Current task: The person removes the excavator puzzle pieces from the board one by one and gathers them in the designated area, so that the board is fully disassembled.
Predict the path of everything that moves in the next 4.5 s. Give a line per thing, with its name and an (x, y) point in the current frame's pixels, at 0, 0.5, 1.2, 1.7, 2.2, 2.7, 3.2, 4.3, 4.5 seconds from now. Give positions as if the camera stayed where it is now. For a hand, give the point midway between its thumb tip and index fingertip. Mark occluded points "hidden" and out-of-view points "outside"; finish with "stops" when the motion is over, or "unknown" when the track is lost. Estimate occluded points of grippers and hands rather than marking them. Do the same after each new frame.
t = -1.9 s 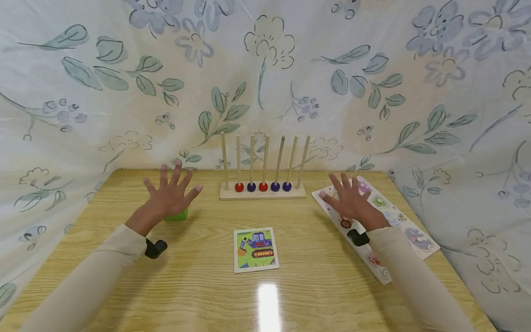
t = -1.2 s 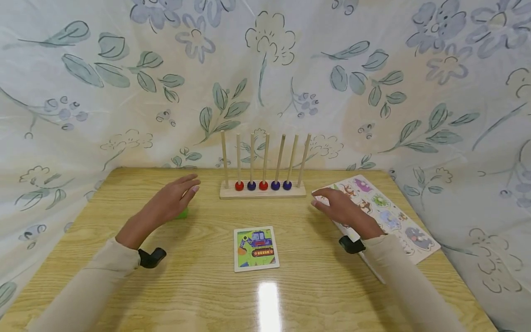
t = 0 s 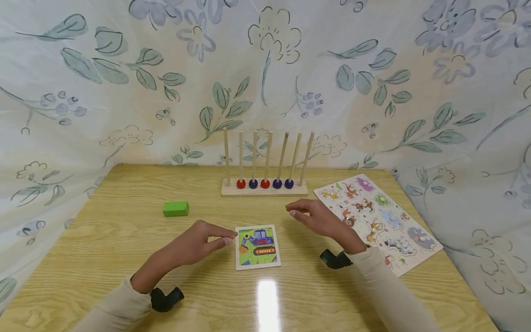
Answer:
left hand: (235, 240) (248, 261) (255, 268) stops
right hand: (290, 210) (270, 227) (269, 236) (260, 237) (250, 235) stops

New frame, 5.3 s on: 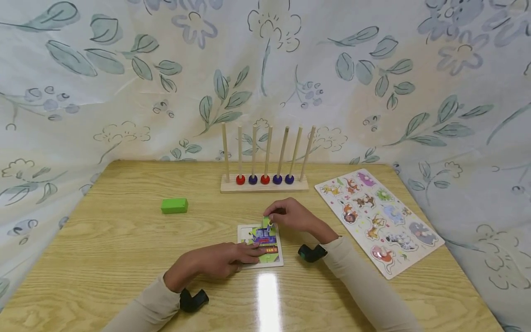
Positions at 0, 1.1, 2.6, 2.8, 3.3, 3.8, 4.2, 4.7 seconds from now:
green puzzle piece with excavator arm joint: (268, 225) (287, 219) stops
right hand: (268, 218) (289, 213) (285, 211) (279, 214) (260, 221) (251, 228) stops

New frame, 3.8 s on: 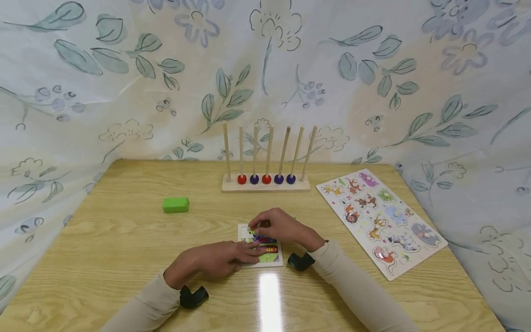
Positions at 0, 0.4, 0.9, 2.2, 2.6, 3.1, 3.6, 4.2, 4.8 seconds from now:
puzzle piece with excavator cab front: (256, 233) (257, 233) (256, 232) (260, 227) (275, 221) (299, 217) (305, 221) stops
right hand: (253, 231) (253, 233) (253, 231) (260, 223) (276, 215) (300, 212) (307, 216) stops

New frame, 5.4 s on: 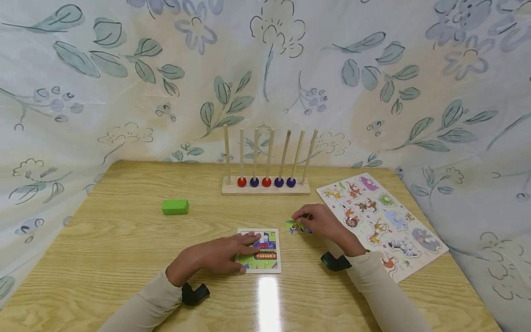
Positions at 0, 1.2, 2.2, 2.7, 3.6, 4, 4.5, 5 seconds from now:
left hand: (255, 260) (260, 270) unknown
right hand: (297, 220) (274, 245) (271, 246) (271, 239) stops

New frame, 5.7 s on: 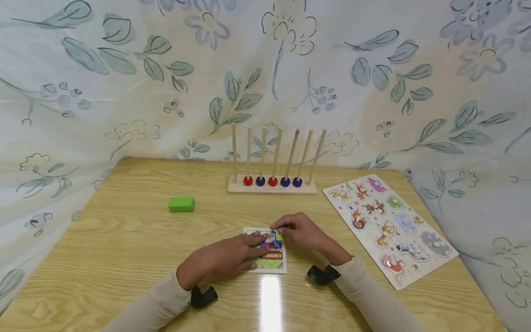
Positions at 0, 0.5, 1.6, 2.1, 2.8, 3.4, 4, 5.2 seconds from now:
puzzle piece with blue cab rear: (276, 235) (293, 229) (324, 230) (328, 232) stops
left hand: (264, 259) (264, 258) (257, 255) stops
right hand: (277, 230) (295, 222) (327, 224) (331, 226) (326, 224) (303, 227) (278, 238) (261, 247)

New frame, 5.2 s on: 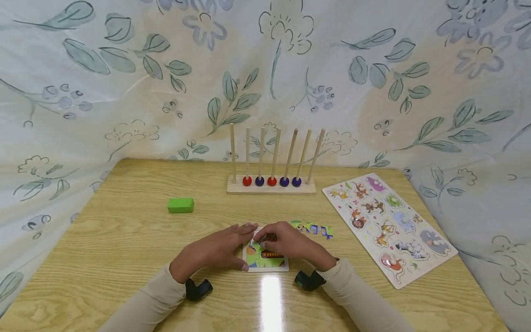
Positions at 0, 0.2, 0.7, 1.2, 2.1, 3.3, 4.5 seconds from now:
green puzzle piece with orange bucket: (253, 249) (253, 249) (253, 249) (253, 249) (264, 243) (297, 240) (301, 242)
right hand: (259, 244) (259, 245) (259, 245) (257, 248) (269, 237) (300, 234) (303, 237)

